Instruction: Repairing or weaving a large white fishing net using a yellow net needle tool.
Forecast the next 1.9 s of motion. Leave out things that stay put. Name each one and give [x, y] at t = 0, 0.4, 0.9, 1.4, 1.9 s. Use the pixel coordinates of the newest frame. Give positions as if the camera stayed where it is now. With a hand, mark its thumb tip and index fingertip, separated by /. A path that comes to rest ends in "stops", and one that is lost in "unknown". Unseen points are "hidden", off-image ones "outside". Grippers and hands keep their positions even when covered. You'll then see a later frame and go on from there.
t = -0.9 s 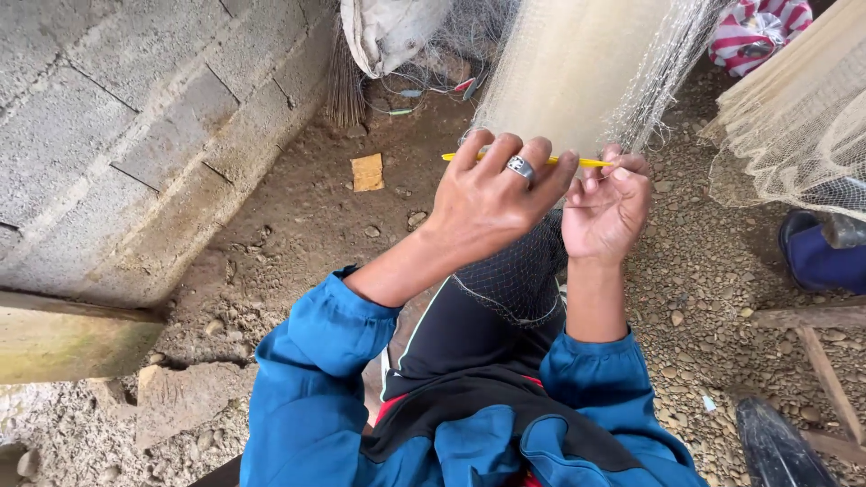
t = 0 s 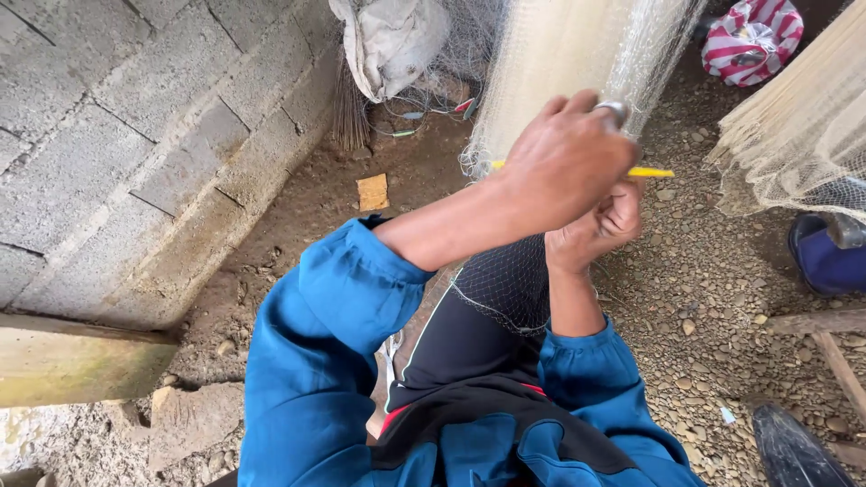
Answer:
yellow net needle: [585, 169] [682, 139] [577, 171] [561, 129] [520, 139]
left hand: [618, 173]/[613, 170] [634, 142]/[679, 136] [580, 166]/[602, 160] [549, 147]/[564, 137] [556, 146]/[566, 145]
right hand: [610, 180]/[600, 195] [632, 165]/[623, 141] [614, 167]/[619, 156] [611, 161]/[610, 155] [608, 165]/[617, 168]

